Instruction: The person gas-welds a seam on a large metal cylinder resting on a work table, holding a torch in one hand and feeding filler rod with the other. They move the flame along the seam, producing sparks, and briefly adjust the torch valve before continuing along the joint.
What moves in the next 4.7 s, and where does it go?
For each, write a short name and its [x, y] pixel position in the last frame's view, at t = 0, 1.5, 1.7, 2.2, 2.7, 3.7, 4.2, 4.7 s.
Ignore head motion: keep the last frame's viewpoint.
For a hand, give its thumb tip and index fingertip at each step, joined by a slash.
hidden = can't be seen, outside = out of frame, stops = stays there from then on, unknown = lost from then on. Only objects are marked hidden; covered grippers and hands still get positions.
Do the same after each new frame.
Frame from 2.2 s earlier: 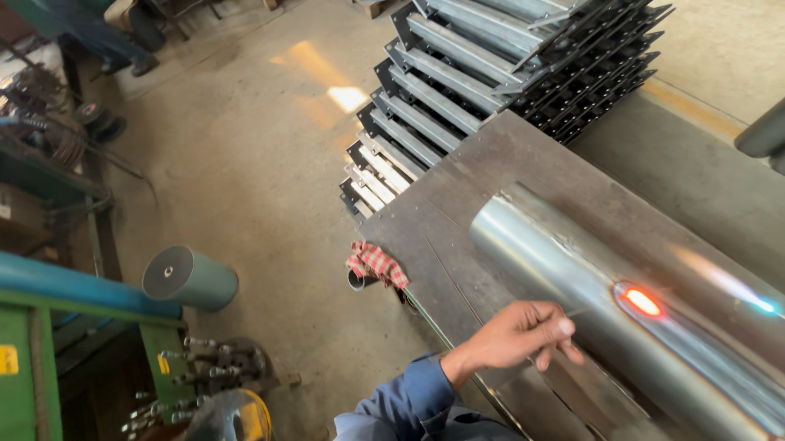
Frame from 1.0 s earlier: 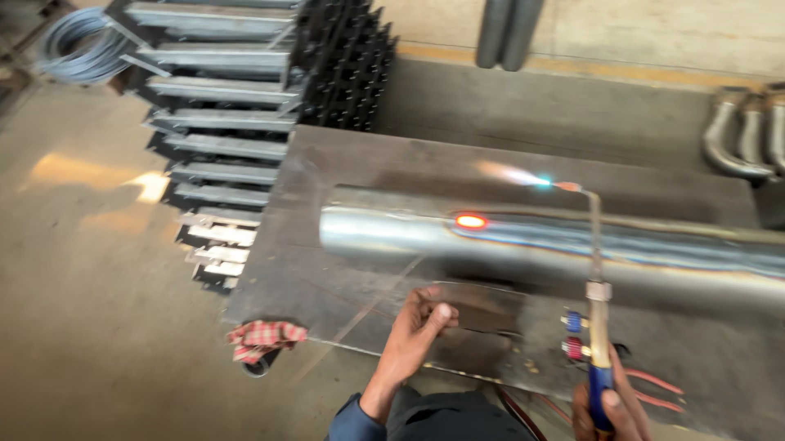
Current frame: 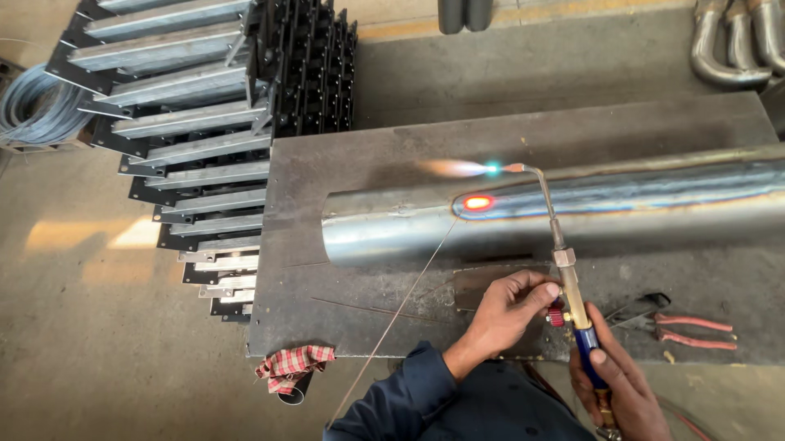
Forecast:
gas welding torch with blue handle: [570, 282] [577, 287] [568, 288] [562, 289] [561, 289] stops
thin metal filler rod: [395, 318] [391, 305] [382, 310] [377, 307] [377, 305] stops
left hand: [551, 288]/[560, 286] [401, 303]/[404, 294] [391, 303]/[390, 303] [379, 309]/[366, 319] [377, 306]/[365, 317] [379, 303]/[368, 316] stops

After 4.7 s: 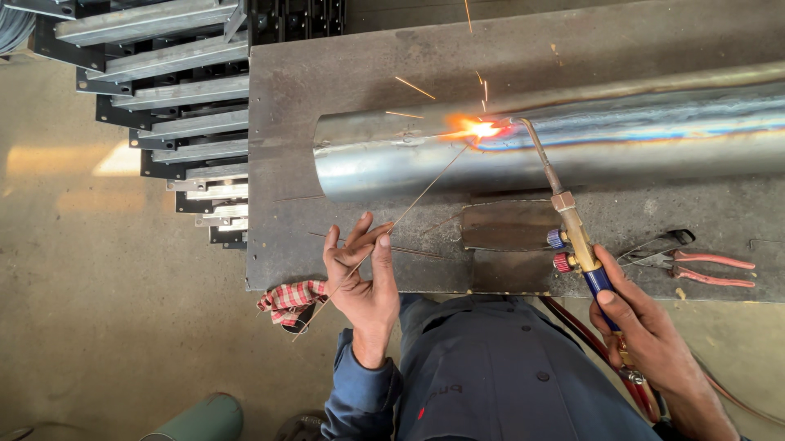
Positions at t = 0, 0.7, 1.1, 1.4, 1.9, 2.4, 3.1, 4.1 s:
thin metal filler rod: [379, 241] [378, 242] [379, 238] [378, 238] [378, 234] [361, 255] [373, 242] [373, 249]

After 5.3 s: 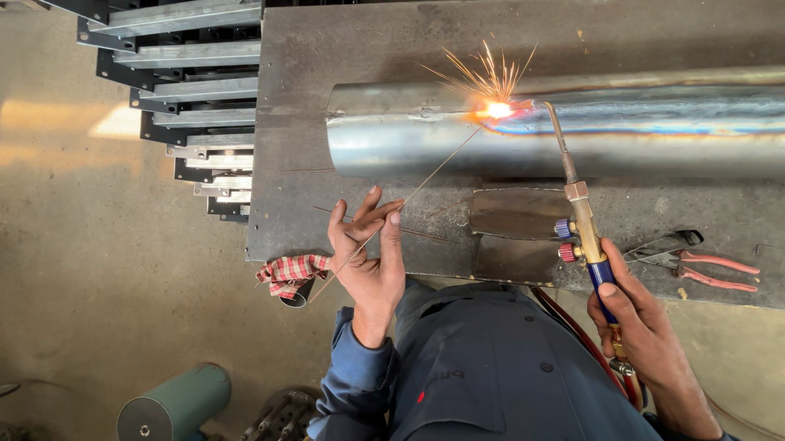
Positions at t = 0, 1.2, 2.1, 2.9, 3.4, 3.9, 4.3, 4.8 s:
thin metal filler rod: [386, 220] [388, 217] [389, 211] [391, 212] [393, 209] [392, 206] stops
left hand: [394, 216]/[380, 224] [395, 213]/[384, 220] [396, 208]/[385, 213] [396, 208]/[385, 216] [396, 207]/[384, 216] [396, 204]/[387, 210] stops

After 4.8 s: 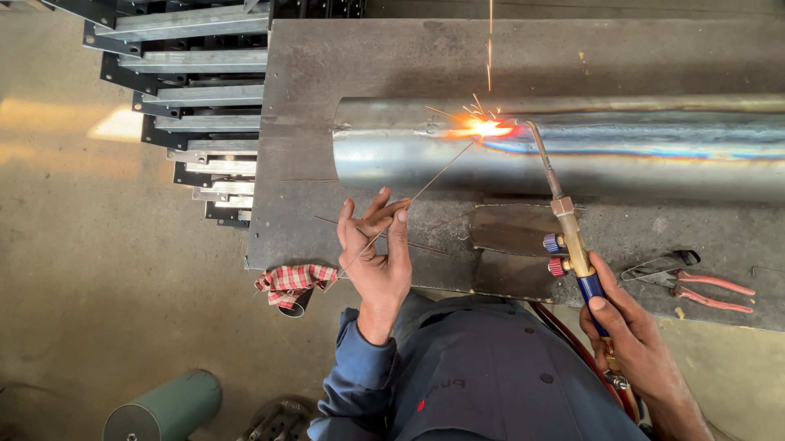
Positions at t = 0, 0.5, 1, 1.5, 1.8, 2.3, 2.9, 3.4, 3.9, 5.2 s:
left hand: [401, 213]/[391, 225] [402, 211]/[392, 223] [402, 212]/[393, 223] [402, 212]/[393, 223] [400, 212]/[391, 224] [389, 221]/[375, 226] [393, 221]/[383, 227] stops

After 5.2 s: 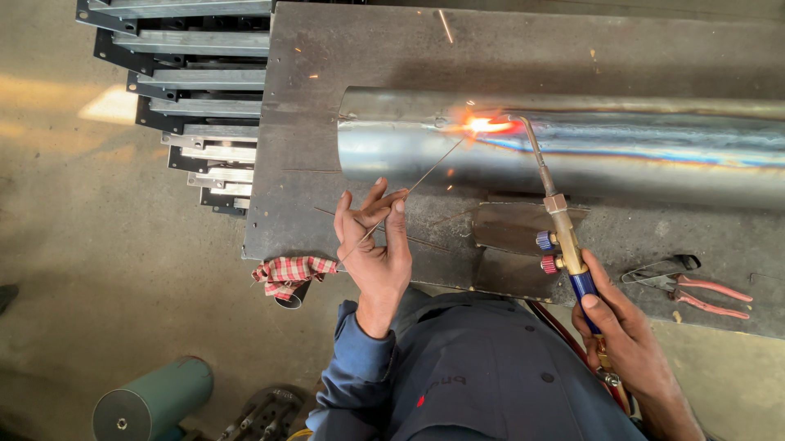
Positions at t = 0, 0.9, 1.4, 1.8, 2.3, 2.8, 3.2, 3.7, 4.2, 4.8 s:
thin metal filler rod: [397, 202] [397, 198] [397, 196] [395, 196] [397, 195] [396, 194] [396, 195] [401, 179] [391, 182] [385, 204]
left hand: [398, 203]/[390, 214] [399, 198]/[390, 209] [398, 196]/[388, 207] [399, 195]/[391, 204] [399, 193]/[389, 205] [399, 192]/[389, 202] [401, 189]/[391, 201] [394, 187]/[386, 192] [387, 192]/[384, 187] [364, 221]/[379, 244]
right hand: [587, 300]/[586, 257] [584, 296]/[583, 253] [585, 295]/[583, 252] [584, 294]/[583, 250] [584, 294]/[582, 250] [583, 294]/[581, 249] [582, 290]/[582, 249] [581, 303]/[579, 250] [574, 304]/[576, 257] [571, 301]/[574, 247]

